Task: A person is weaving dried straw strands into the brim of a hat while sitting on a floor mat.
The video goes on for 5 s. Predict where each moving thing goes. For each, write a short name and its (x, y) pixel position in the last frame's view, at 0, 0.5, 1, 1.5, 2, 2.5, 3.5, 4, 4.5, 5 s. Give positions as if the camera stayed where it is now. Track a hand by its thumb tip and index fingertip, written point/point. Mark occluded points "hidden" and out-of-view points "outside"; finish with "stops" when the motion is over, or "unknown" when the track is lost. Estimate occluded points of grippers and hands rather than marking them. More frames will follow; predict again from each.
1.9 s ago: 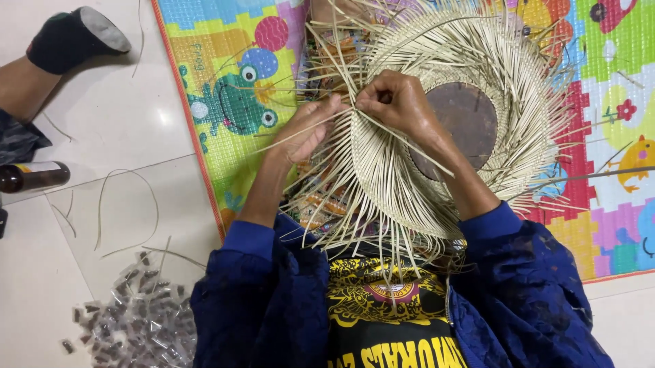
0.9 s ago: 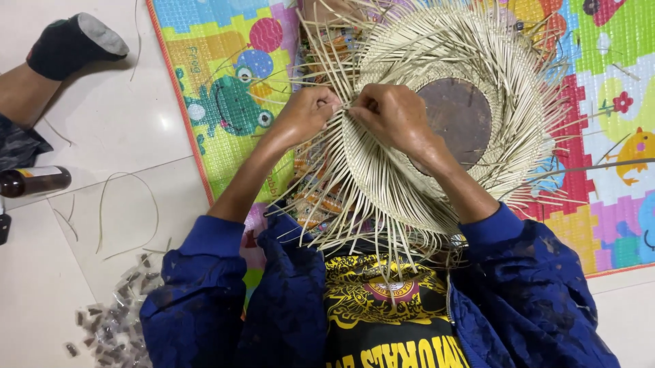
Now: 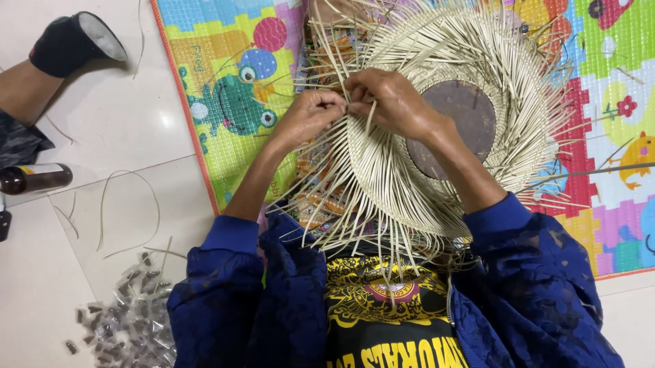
left hand: (345, 112)/(347, 112) (346, 109)/(341, 115) (350, 109)/(349, 103) (352, 107)/(349, 108) (351, 105)/(348, 110) (352, 103)/(349, 95) (355, 107)/(342, 105) (354, 104)/(346, 102) (357, 107)/(346, 108) (333, 98)/(343, 108)
right hand: (354, 104)/(350, 96) (352, 105)/(353, 106) (354, 101)/(356, 83) (362, 103)/(363, 103) (360, 78)/(362, 74) (361, 108)/(366, 106) (363, 99)/(352, 93) (372, 104)/(368, 96) (385, 122)/(379, 100) (358, 96)/(364, 99)

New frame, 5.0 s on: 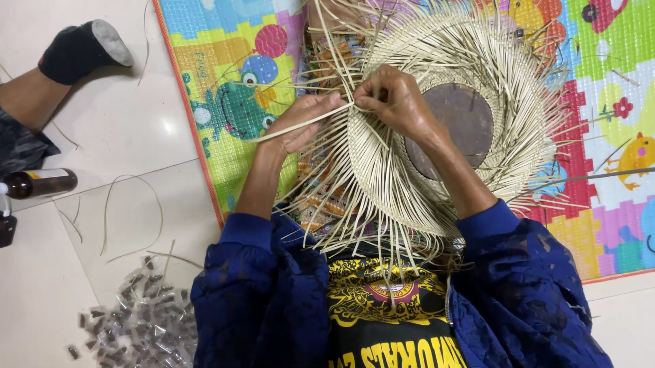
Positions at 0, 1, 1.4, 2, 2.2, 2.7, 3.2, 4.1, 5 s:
left hand: (334, 101)/(344, 111) (338, 107)/(342, 107) (346, 114)/(345, 117) (345, 114)/(347, 112) (342, 115)/(346, 112) (348, 113)/(339, 116) (348, 107)/(348, 102) (351, 106)/(347, 103) (356, 99)/(347, 93)
right hand: (359, 99)/(365, 101) (352, 112)/(362, 116) (372, 91)/(376, 93) (353, 106)/(355, 93) (352, 105)/(355, 97) (354, 96)/(354, 94) (358, 96)/(357, 91) (371, 82)/(371, 80) (430, 63)/(373, 96)

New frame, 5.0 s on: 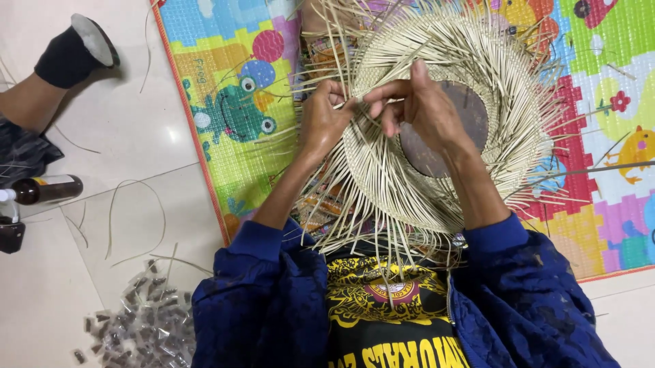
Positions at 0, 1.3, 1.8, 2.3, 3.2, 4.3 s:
left hand: (353, 101)/(344, 94) (360, 99)/(362, 98) (353, 106)/(347, 104) (351, 100)/(336, 88) (345, 102)/(337, 115) (345, 114)/(345, 116)
right hand: (424, 63)/(369, 97) (363, 99)/(364, 90) (360, 106)/(350, 96) (359, 106)/(360, 102) (339, 129)/(313, 102) (381, 91)/(381, 94)

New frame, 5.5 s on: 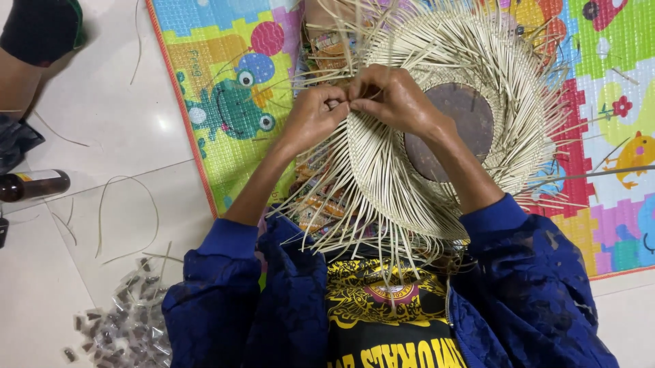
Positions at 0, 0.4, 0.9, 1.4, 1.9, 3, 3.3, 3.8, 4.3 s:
left hand: (347, 112)/(350, 110) (345, 107)/(339, 111) (348, 100)/(346, 99) (346, 101)/(342, 107) (349, 101)/(344, 104) (353, 102)/(337, 100) (352, 103)/(345, 96) (351, 99)/(343, 88) (355, 103)/(350, 95)
right hand: (354, 105)/(356, 100) (353, 95)/(354, 98) (356, 93)/(355, 83) (363, 107)/(355, 105) (359, 75)/(360, 73) (369, 94)/(365, 93) (362, 98)/(355, 85) (358, 96)/(364, 93) (366, 94)/(363, 91)

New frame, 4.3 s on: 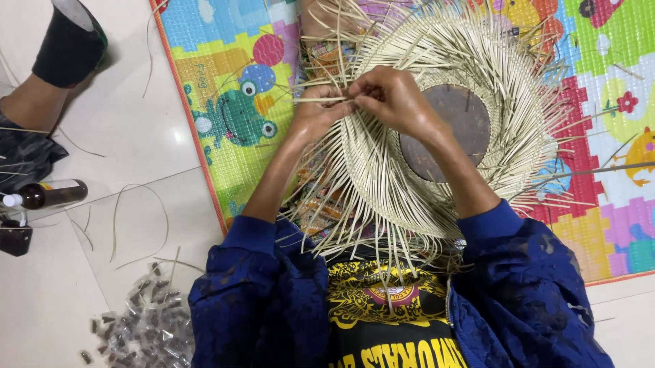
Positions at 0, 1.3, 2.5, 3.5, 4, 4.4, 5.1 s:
left hand: (351, 108)/(347, 100) (334, 113)/(334, 109) (343, 109)/(341, 111) (342, 108)/(346, 110) (344, 110)/(340, 112) (347, 106)/(345, 100) (348, 102)/(346, 104)
right hand: (361, 99)/(358, 96) (357, 95)/(348, 95) (367, 96)/(370, 97) (353, 117)/(350, 113) (350, 87)/(355, 88) (356, 100)/(358, 98) (348, 80)/(346, 81)

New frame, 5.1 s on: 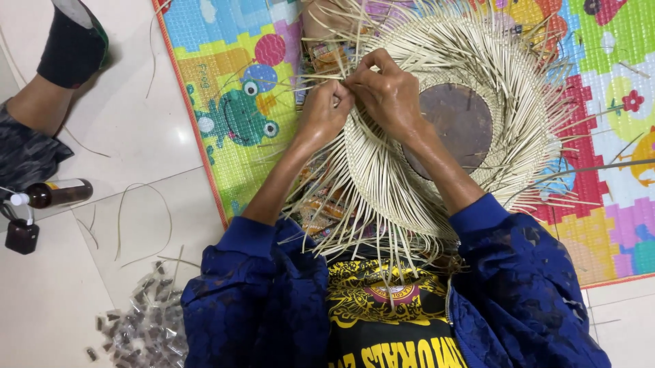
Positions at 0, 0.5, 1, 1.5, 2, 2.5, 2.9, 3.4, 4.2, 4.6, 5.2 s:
left hand: (351, 102)/(349, 105) (350, 104)/(346, 95) (350, 96)/(346, 96) (353, 93)/(348, 101) (350, 101)/(346, 94) (352, 100)/(353, 93) (348, 100)/(348, 88) (360, 101)/(333, 65) (200, 74)/(139, 59) (337, 100)/(341, 95) (337, 106)/(335, 109)
right hand: (351, 81)/(348, 81) (361, 96)/(358, 87) (362, 113)/(363, 110) (396, 114)/(391, 119) (360, 98)/(352, 93) (359, 101)/(359, 95) (359, 90)/(363, 86) (383, 100)/(393, 91) (357, 96)/(361, 98) (359, 100)/(362, 101) (357, 90)/(349, 88)

